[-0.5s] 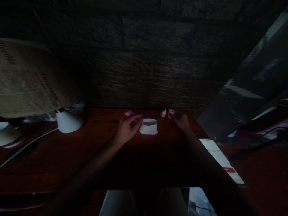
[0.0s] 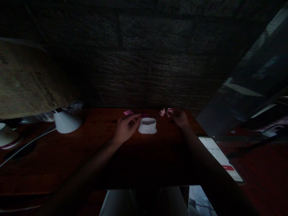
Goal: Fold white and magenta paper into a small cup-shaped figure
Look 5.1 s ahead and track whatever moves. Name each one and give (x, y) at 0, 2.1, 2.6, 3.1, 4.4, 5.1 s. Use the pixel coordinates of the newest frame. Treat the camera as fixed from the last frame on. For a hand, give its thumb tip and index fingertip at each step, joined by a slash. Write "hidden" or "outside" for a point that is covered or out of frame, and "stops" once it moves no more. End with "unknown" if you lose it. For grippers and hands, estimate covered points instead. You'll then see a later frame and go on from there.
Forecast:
left hand: (141, 120)/(142, 116) (141, 119)/(142, 116) (140, 120)/(142, 117) (141, 121)/(143, 118) (142, 122)/(144, 121) (142, 123)/(144, 121)

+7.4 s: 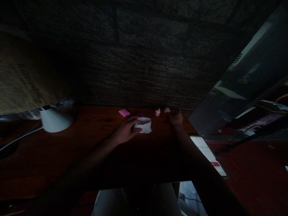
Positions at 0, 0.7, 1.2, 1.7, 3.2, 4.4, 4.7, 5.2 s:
right hand: (167, 112)/(174, 108) (165, 115)/(169, 110) (164, 116)/(166, 112) (164, 116)/(165, 114) (163, 116)/(175, 109) (162, 113)/(168, 110) stops

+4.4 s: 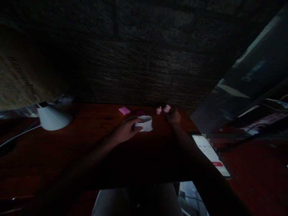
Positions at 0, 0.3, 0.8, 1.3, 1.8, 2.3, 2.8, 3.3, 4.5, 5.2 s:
left hand: (141, 127)/(143, 124) (141, 127)/(143, 123) (141, 127)/(143, 124) (141, 127)/(143, 124) (141, 127)/(143, 124) (142, 127)/(143, 124) (141, 124)/(141, 122) (142, 124)/(145, 114) (143, 132)/(147, 129) (145, 130)/(147, 129)
right hand: (163, 111)/(169, 108) (163, 112)/(170, 108) (164, 113)/(171, 107) (166, 110)/(167, 109) (165, 110)/(167, 108) (174, 104)/(176, 105) (155, 112)/(154, 111) (147, 118)/(144, 114) (147, 132)/(141, 123) (149, 130)/(145, 128)

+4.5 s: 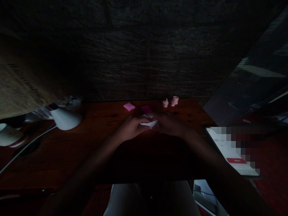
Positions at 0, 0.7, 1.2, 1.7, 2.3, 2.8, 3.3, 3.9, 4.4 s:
left hand: (149, 127)/(152, 125) (150, 125)/(153, 125) (151, 126)/(153, 126) (152, 126)/(153, 126) (154, 127)/(155, 125) (155, 127)/(154, 125) (151, 127)/(154, 124) (153, 126)/(154, 124) (150, 128)/(153, 125)
right hand: (153, 127)/(146, 119) (154, 126)/(150, 123) (156, 126)/(155, 126) (155, 126)/(150, 122) (155, 125)/(151, 117) (154, 126)/(151, 119) (155, 125)/(154, 123) (155, 125)/(153, 121) (155, 127)/(150, 121)

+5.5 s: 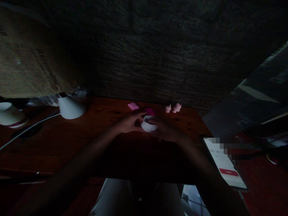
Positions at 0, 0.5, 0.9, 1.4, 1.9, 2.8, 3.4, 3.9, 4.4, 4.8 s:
folded magenta paper: (150, 112) (150, 112) (150, 112) (150, 112) (150, 112) (150, 112) (150, 112) (126, 105) (125, 110) (131, 118)
left hand: (144, 132)/(149, 113) (144, 132)/(149, 115) (148, 130)/(151, 117) (147, 126)/(149, 118) (146, 132)/(149, 121) (142, 113)/(151, 109) (148, 117)/(155, 109) (131, 104)/(130, 102) (136, 106)/(131, 115) (128, 107)/(139, 119)
right hand: (151, 134)/(143, 123) (153, 135)/(143, 124) (161, 126)/(161, 113) (156, 135)/(152, 126) (156, 133)/(154, 126) (161, 122)/(158, 122) (161, 121)/(158, 122) (163, 119)/(160, 121) (166, 112)/(164, 114) (159, 108)/(155, 109)

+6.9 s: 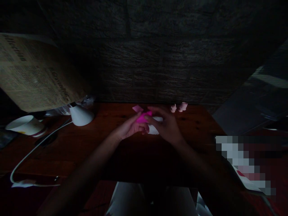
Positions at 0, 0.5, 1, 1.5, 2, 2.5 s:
folded magenta paper: (144, 118) (147, 117) (154, 108) (157, 110) (157, 112) (155, 112)
left hand: (142, 111)/(149, 121) (146, 114)/(150, 116) (152, 110)/(152, 104) (155, 115)/(154, 105) (156, 117)/(155, 114) (156, 116)/(154, 113)
right hand: (146, 117)/(145, 109) (148, 117)/(146, 111) (161, 103)/(155, 105) (161, 117)/(160, 105) (160, 114)/(158, 106) (158, 116)/(157, 109)

